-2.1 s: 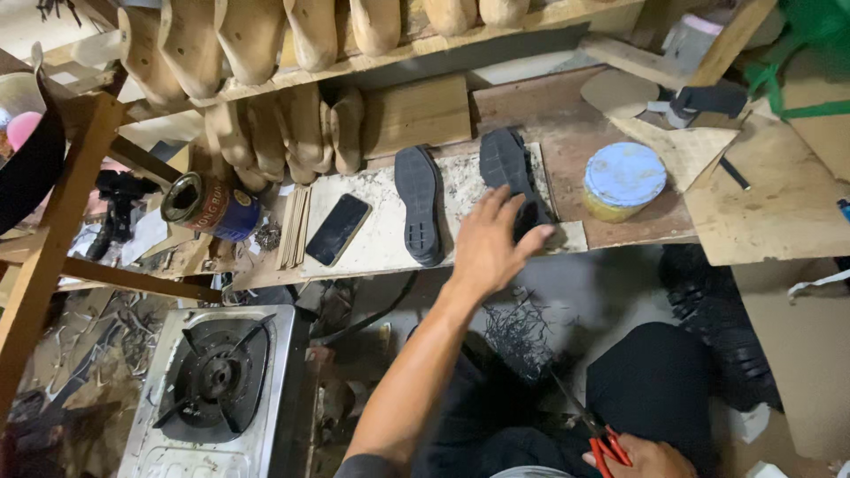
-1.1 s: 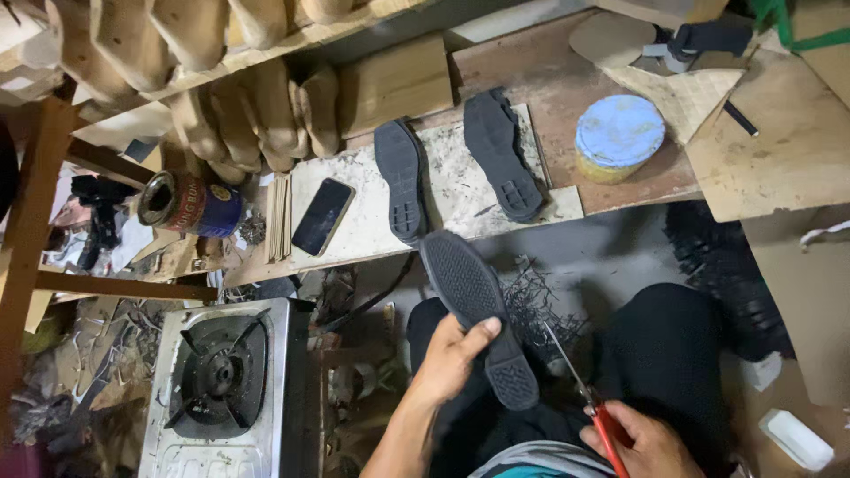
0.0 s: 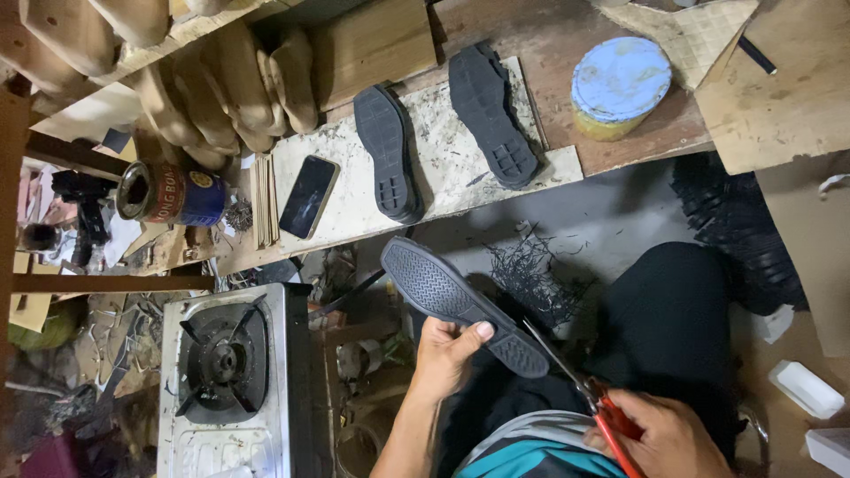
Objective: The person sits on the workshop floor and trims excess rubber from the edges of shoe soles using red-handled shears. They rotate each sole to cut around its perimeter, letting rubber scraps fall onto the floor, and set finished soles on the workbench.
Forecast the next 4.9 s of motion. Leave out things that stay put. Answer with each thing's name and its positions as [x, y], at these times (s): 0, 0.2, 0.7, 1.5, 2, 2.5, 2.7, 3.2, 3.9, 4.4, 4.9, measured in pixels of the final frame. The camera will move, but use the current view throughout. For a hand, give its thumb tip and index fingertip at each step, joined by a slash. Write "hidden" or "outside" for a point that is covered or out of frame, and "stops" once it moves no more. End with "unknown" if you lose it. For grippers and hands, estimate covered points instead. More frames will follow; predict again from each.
red-handled shears: [594, 396] [586, 395] [581, 395] [591, 392] [578, 371] [575, 373] [580, 375] [583, 376] [569, 363] [575, 367] [586, 380]
black rubber shoe sole: [465, 305] [465, 314] [478, 319] [502, 330] [500, 325] [506, 334] [509, 346] [518, 361] [519, 355] [516, 352] [504, 363]
left hand: [488, 331]/[482, 310] [493, 335]/[489, 315] [496, 336]/[491, 315] [520, 349]/[517, 326] [496, 327]/[489, 297] [510, 348]/[507, 313] [506, 354]/[501, 320] [508, 365]/[514, 332] [502, 344]/[503, 324] [505, 343]/[508, 326] [497, 362]/[503, 344]
right hand: [587, 435]/[592, 402] [583, 438]/[587, 393] [575, 438]/[583, 404] [580, 419]/[584, 413] [563, 403]/[578, 356] [559, 411]/[578, 361] [568, 417]/[584, 372] [574, 420]/[584, 375] [555, 413]/[573, 362] [566, 420]/[580, 369] [584, 434]/[591, 372]

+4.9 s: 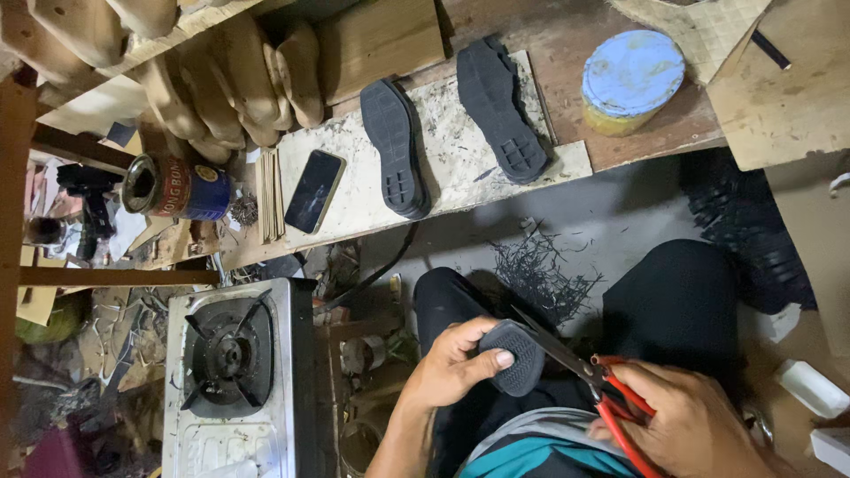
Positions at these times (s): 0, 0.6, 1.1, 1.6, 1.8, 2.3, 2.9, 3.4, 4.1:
red-handled shears: [596, 377] [611, 392] [615, 390] [640, 305] [643, 309] [614, 347] [591, 366] [598, 388] [606, 396]
black rubber shoe sole: [515, 358] [517, 366] [518, 373] [583, 348] [584, 339] [519, 312] [469, 305] [461, 307] [476, 320]
left hand: [508, 358]/[514, 340] [509, 370]/[517, 351] [510, 377]/[519, 361] [545, 366]/[543, 346] [545, 390]/[545, 377] [523, 349]/[525, 308] [482, 325]/[465, 290] [474, 331]/[462, 302] [490, 354]/[481, 316]
right hand: [595, 431]/[602, 369] [614, 457]/[611, 422] [624, 426]/[624, 409] [600, 344]/[608, 323] [602, 342]/[609, 325] [586, 383]/[588, 348] [578, 414]/[596, 356] [598, 434]/[603, 383] [611, 432]/[605, 394]

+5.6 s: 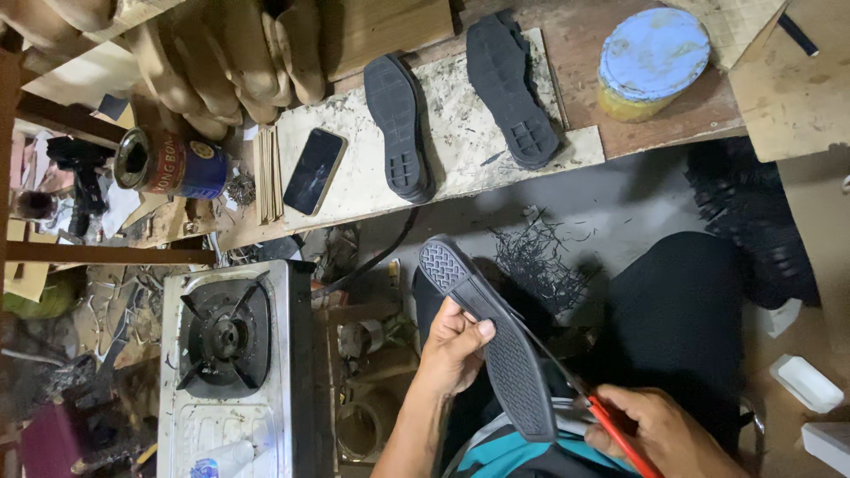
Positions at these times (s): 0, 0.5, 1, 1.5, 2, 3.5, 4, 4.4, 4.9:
red-handled shears: [587, 396] [583, 392] [587, 386] [591, 381] [598, 393] [575, 375] [578, 364] [583, 367] [617, 401]
black rubber shoe sole: [498, 337] [522, 348] [533, 353] [545, 356] [504, 326] [517, 336] [522, 353] [527, 358] [505, 359]
left hand: [491, 329]/[489, 297] [518, 343]/[518, 308] [530, 352]/[535, 312] [541, 360]/[546, 315] [496, 327]/[497, 309] [493, 325]/[500, 298] [503, 342]/[512, 315] [513, 346]/[522, 320] [489, 363]/[504, 332]
right hand: [583, 433]/[595, 424] [574, 417]/[565, 392] [581, 402]/[568, 383] [581, 401]/[572, 376] [597, 434]/[593, 405] [560, 415]/[562, 375] [561, 414]/[581, 364] [569, 414]/[590, 359] [629, 462]/[622, 428]

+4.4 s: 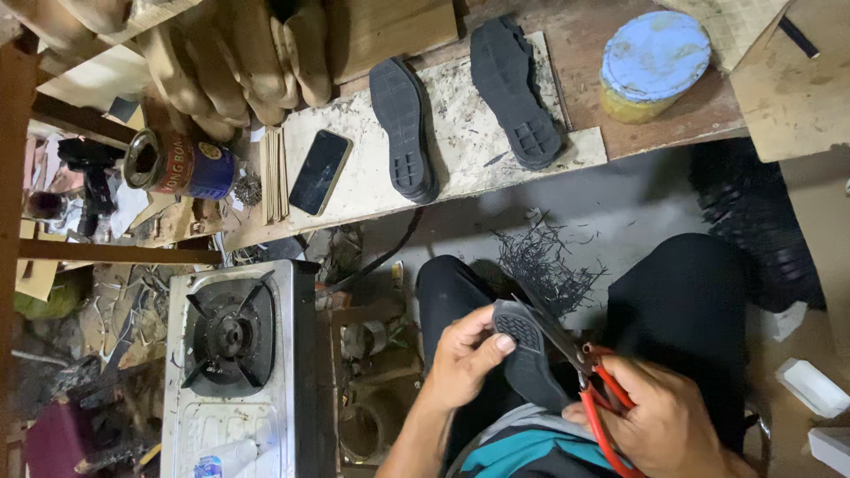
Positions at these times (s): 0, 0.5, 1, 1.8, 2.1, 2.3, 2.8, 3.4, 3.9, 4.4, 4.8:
red-handled shears: [586, 365] [620, 400] [601, 387] [635, 383] [611, 399] [617, 386] [618, 392] [589, 362] [571, 336] [605, 345] [605, 367]
black rubber shoe sole: [530, 355] [507, 355] [525, 367] [507, 341] [515, 344] [515, 349] [516, 352] [483, 340] [514, 354] [419, 222] [395, 119]
left hand: [516, 343]/[525, 318] [492, 359]/[507, 329] [511, 372]/[525, 343] [494, 349]/[496, 320] [499, 351]/[503, 319] [499, 355]/[509, 324] [499, 357]/[513, 323] [432, 287]/[485, 262] [472, 304]/[524, 313] [409, 251]/[335, 226] [424, 165]/[391, 148]
right hand: [571, 412]/[592, 357] [631, 460]/[624, 426] [601, 440]/[610, 378] [640, 435]/[651, 396] [612, 453]/[611, 392] [620, 444]/[621, 375] [645, 448]/[623, 429] [583, 398]/[595, 351] [560, 370]/[593, 342] [591, 374]/[614, 352] [595, 395]/[615, 358]

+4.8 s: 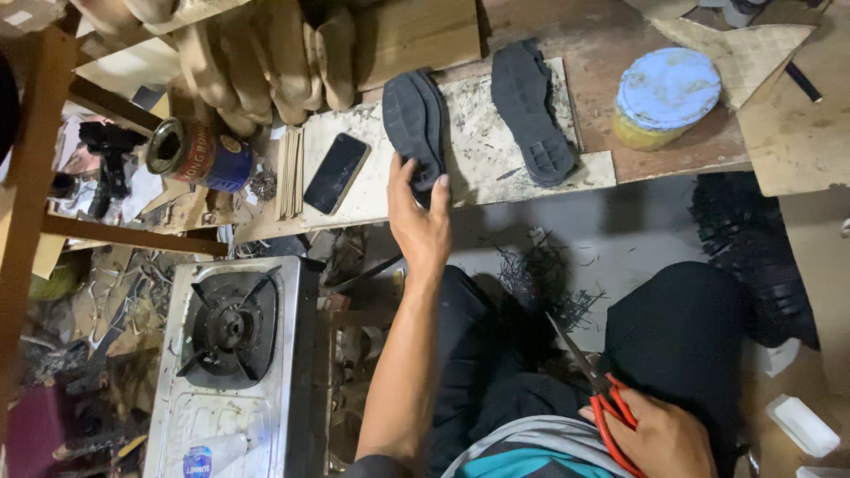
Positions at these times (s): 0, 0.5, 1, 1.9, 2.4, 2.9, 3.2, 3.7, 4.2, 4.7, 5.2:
red-handled shears: [599, 385] [609, 384] [614, 398] [605, 411] [595, 418] [593, 428] [592, 430] [604, 438] [583, 411] [584, 411] [590, 408]
black rubber shoe sole: [530, 113] [530, 113] [517, 107] [481, 293] [490, 318] [501, 333] [504, 334] [485, 321] [500, 337] [518, 351] [527, 360]
left hand: [440, 177]/[410, 159] [459, 175]/[431, 148] [559, 154]/[521, 130] [504, 324]/[505, 304] [509, 346]/[503, 323] [523, 369]/[519, 342] [520, 368]/[516, 340] [510, 352]/[505, 326] [508, 349]/[503, 319] [526, 363]/[523, 325] [537, 375]/[534, 341]
right hand: [587, 412]/[609, 378] [604, 409]/[622, 387] [598, 425]/[626, 396] [593, 450]/[598, 409] [582, 463]/[599, 430] [587, 472]/[597, 420] [581, 466]/[594, 441] outside/[606, 449] [575, 457]/[587, 409] [577, 435]/[582, 413] [580, 433]/[588, 421]

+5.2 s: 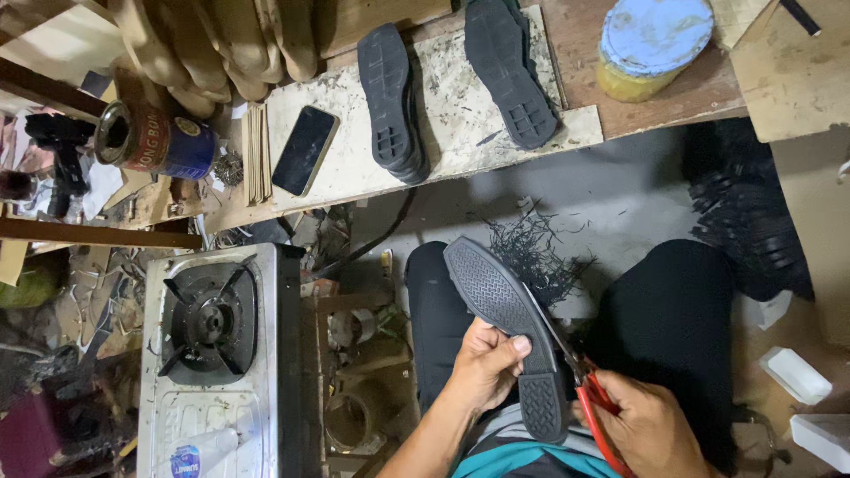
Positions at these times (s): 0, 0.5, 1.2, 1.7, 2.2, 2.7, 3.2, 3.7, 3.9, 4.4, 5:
red-handled shears: [583, 373] [592, 368] [584, 370] [576, 357] [591, 366] [578, 377] [579, 372] [581, 369] [584, 373] stops
black rubber shoe sole: [515, 329] [514, 320] [519, 328] [527, 342] [506, 319] [510, 325] [515, 333] [517, 337] [521, 341] [520, 345] [506, 346]
left hand: [526, 344]/[523, 309] [489, 303]/[482, 271] [503, 323]/[496, 296] [519, 343]/[516, 311] [483, 313]/[479, 290] [487, 319]/[481, 293] [498, 328]/[493, 300] [500, 333]/[499, 306] [503, 334]/[503, 307] [501, 335]/[507, 313] [495, 343]/[505, 321]
right hand: [574, 399]/[582, 386] [572, 404]/[595, 381] [566, 408]/[591, 361] [554, 402]/[581, 345] [578, 407]/[598, 361] [563, 415]/[581, 368] [568, 414]/[586, 365] [569, 417]/[588, 371] [573, 409]/[588, 367] [578, 402]/[591, 358] [585, 423]/[596, 366]

